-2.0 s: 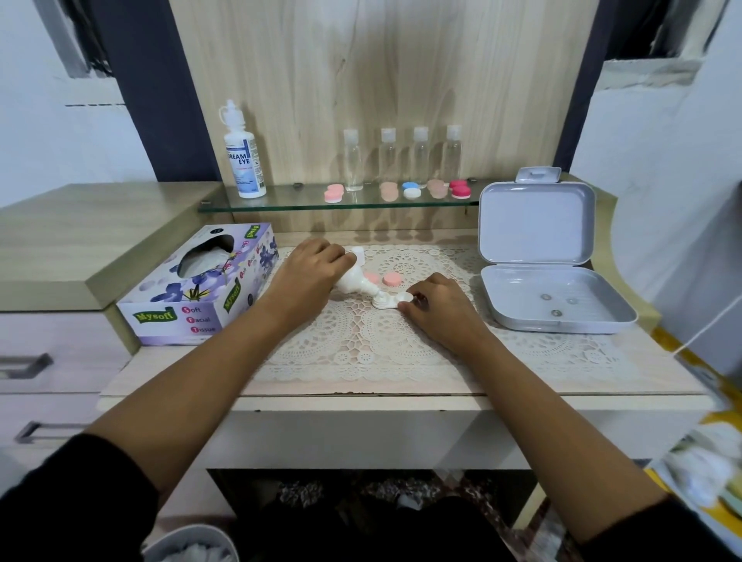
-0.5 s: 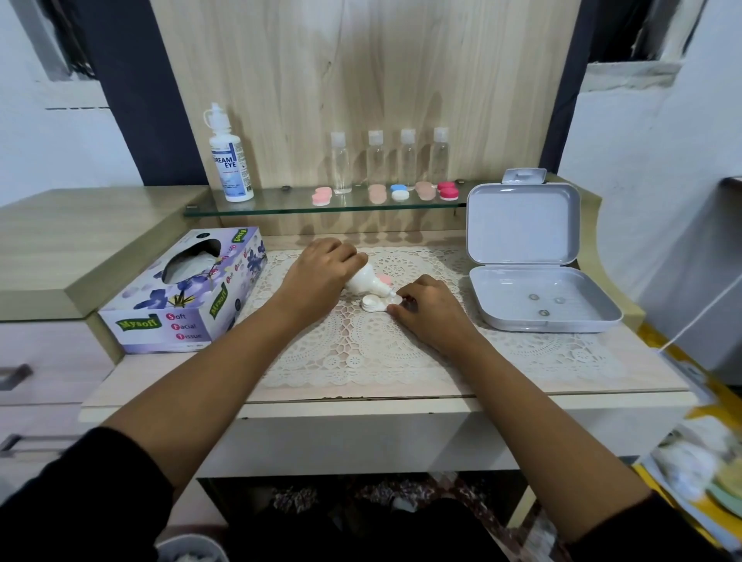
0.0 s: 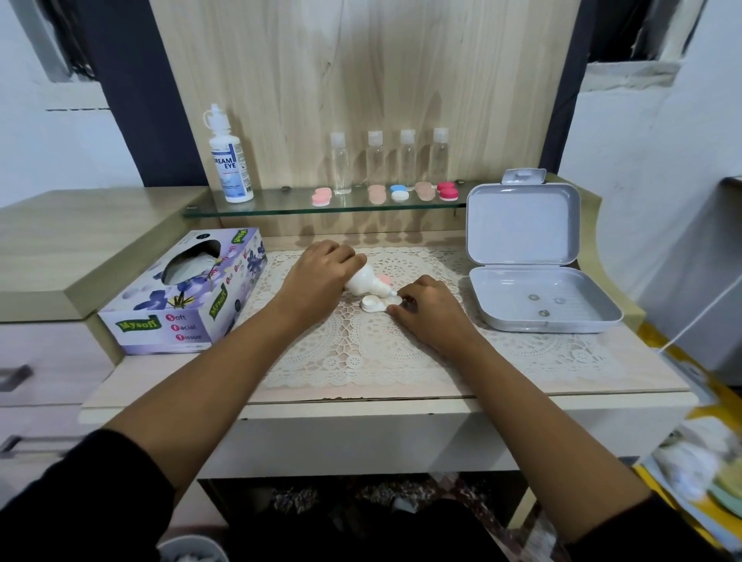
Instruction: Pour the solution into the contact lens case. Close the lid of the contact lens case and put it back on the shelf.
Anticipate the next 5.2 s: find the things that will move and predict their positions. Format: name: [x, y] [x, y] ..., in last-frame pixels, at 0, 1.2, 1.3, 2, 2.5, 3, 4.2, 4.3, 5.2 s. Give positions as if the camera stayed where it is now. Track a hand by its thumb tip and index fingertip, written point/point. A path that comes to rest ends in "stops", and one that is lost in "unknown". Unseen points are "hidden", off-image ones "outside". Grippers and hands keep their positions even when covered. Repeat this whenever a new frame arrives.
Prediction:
small white solution bottle: [361, 278] [303, 253] [302, 253] stops
pink lens case cap: [360, 282] [360, 282] [360, 282] [360, 282] [360, 283] [368, 296] [371, 299] [371, 300] [364, 299]
left hand: [336, 289]/[354, 261] [326, 260]/[298, 250] [328, 262]/[299, 248] [356, 272]/[350, 247] [362, 286]/[358, 268] [373, 298]/[374, 282] [378, 303]/[372, 294] [378, 303]/[374, 295] [370, 305]/[371, 296]
right hand: [391, 305]/[396, 301] [390, 305]/[396, 294] [391, 305]/[396, 294] [389, 306]/[396, 295] [389, 305]/[395, 294] [388, 306]/[395, 296] [388, 304]/[394, 300] [387, 304]/[394, 301] [399, 288]/[396, 298]

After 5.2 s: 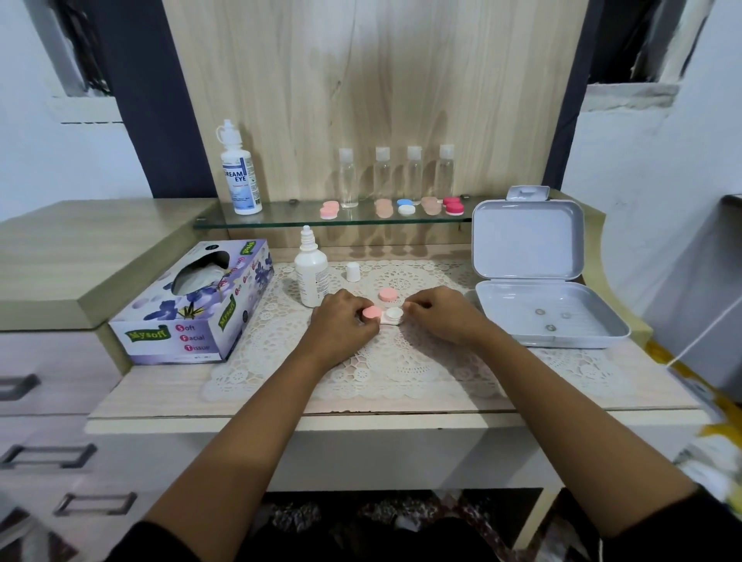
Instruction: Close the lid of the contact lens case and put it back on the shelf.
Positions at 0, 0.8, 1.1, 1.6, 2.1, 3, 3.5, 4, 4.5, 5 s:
white contact lens case: [384, 316] [384, 316] [384, 318] [383, 318] [382, 318] [383, 318] [383, 317] [375, 287] [366, 201] [362, 209]
pink lens case cap: [371, 312] [372, 311] [373, 312] [372, 312] [372, 312] [372, 312] [373, 312] [365, 285] [362, 200] hidden
pink lens case cap: [387, 294] [386, 295] [393, 303] [392, 310] [391, 312] [392, 311] [393, 309] [381, 279] [368, 194] [360, 205]
left hand: [377, 317]/[377, 308] [377, 317]/[376, 308] [377, 317]/[375, 305] [379, 315]/[374, 307] [378, 315]/[376, 307] [379, 315]/[376, 306] [373, 316]/[374, 303] [370, 287]/[365, 284] [362, 204]/[353, 212] [356, 211]/[346, 212]
right hand: [406, 301]/[402, 311] [389, 294]/[397, 299] [393, 307]/[390, 295] [384, 318]/[397, 310] [390, 315]/[384, 305] [387, 317]/[395, 308] [391, 313]/[395, 304] [420, 307]/[417, 314] stops

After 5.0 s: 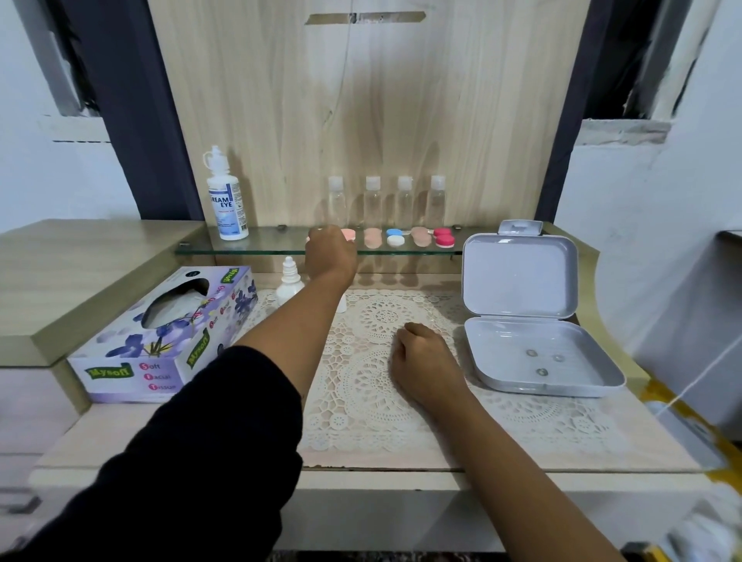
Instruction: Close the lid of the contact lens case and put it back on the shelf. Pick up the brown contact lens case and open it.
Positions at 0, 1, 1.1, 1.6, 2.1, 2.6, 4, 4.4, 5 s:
translucent brown contact lens case: [372, 241] [374, 239] [373, 239] [381, 298] [369, 349] stops
brown lens case cap: [372, 240] hidden hidden [373, 297] [359, 347] stops
brown lens case cap: [372, 233] [374, 234] [373, 234] [389, 292] [379, 344] stops
left hand: [344, 240]/[334, 241] [379, 238]/[358, 239] [376, 235]/[359, 239] [377, 302]/[373, 295] [356, 353]/[363, 338] [361, 349]/[361, 333] stops
right hand: [404, 345]/[402, 355] [404, 342]/[404, 355] [403, 342]/[403, 355] [403, 343]/[403, 355] [393, 345]/[383, 324] [374, 348]/[382, 338] [368, 346]/[377, 340] stops

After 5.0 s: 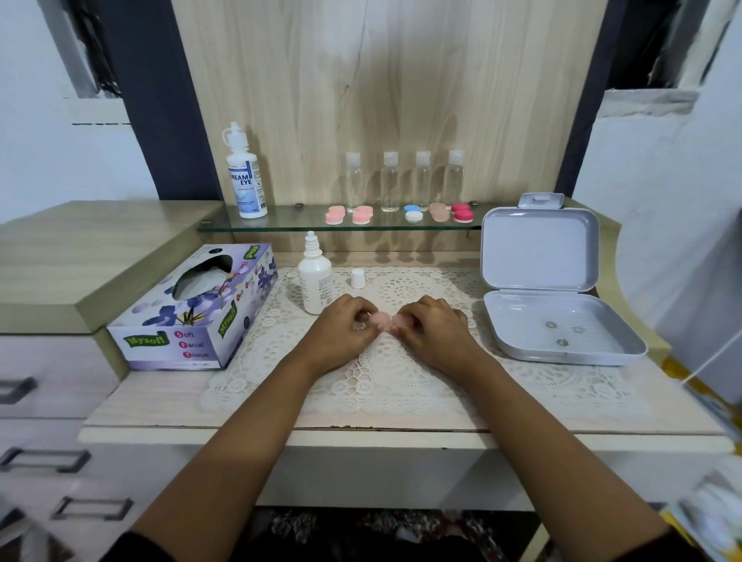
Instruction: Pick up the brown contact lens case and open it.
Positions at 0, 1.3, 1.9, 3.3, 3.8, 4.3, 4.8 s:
brown lens case cap: [379, 319] [381, 297] stops
left hand: [385, 321]/[379, 310] [382, 297]/[377, 289] [381, 316]/[380, 301] [383, 327]/[381, 310] stops

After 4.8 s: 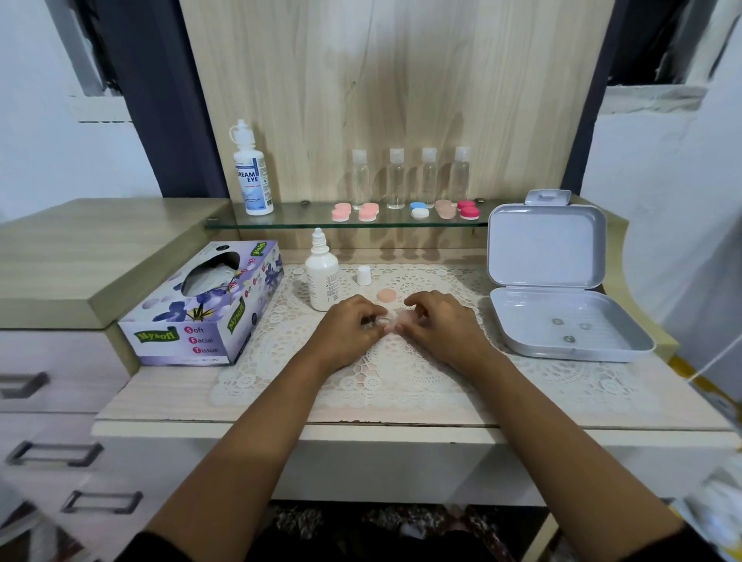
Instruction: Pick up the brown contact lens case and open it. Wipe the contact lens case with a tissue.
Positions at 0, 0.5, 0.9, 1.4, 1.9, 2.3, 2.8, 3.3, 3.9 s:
translucent brown contact lens case: [393, 322] [397, 322] [397, 322] [396, 321] [395, 320] [406, 305] [491, 283] [566, 294] [532, 296]
brown lens case cap: [405, 316] [415, 302] [415, 293] stops
right hand: [394, 321]/[405, 299] [413, 299]/[411, 289] [411, 289]/[416, 286] [415, 289]/[415, 288] [399, 325]/[406, 308] [414, 307]/[420, 295] [497, 285]/[505, 269] [563, 305]/[556, 282] [554, 302]/[529, 284]

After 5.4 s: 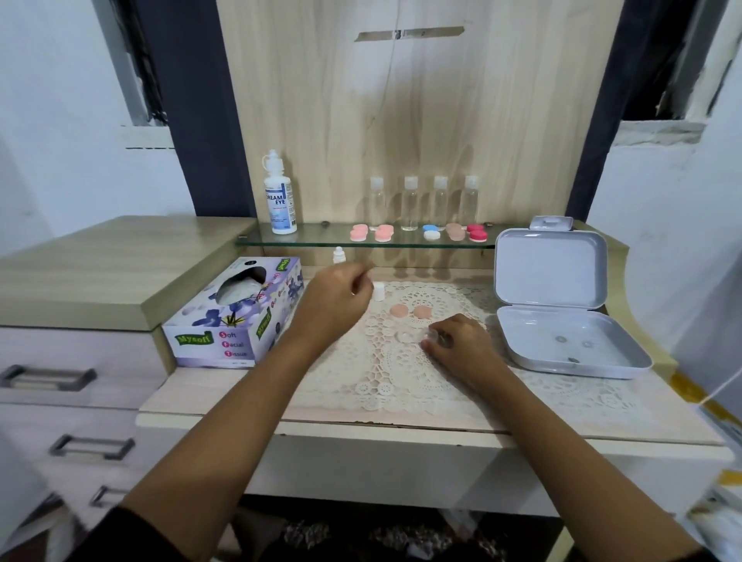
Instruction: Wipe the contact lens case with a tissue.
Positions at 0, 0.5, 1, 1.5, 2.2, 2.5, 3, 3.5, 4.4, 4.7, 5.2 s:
white tissue: [240, 289] [240, 289] [254, 287] [255, 287] [254, 287] [245, 281] [260, 276] [256, 267] [374, 335] [400, 334] [407, 337]
left hand: [364, 270]/[371, 260] [241, 281]/[252, 281] [246, 294]/[248, 301] [242, 296]/[244, 303] [238, 287]/[239, 299] [241, 261]/[244, 267] [267, 256]/[271, 256] [265, 248]/[267, 250] [392, 301]/[395, 296] [399, 326]/[403, 320] [412, 337]/[412, 331]

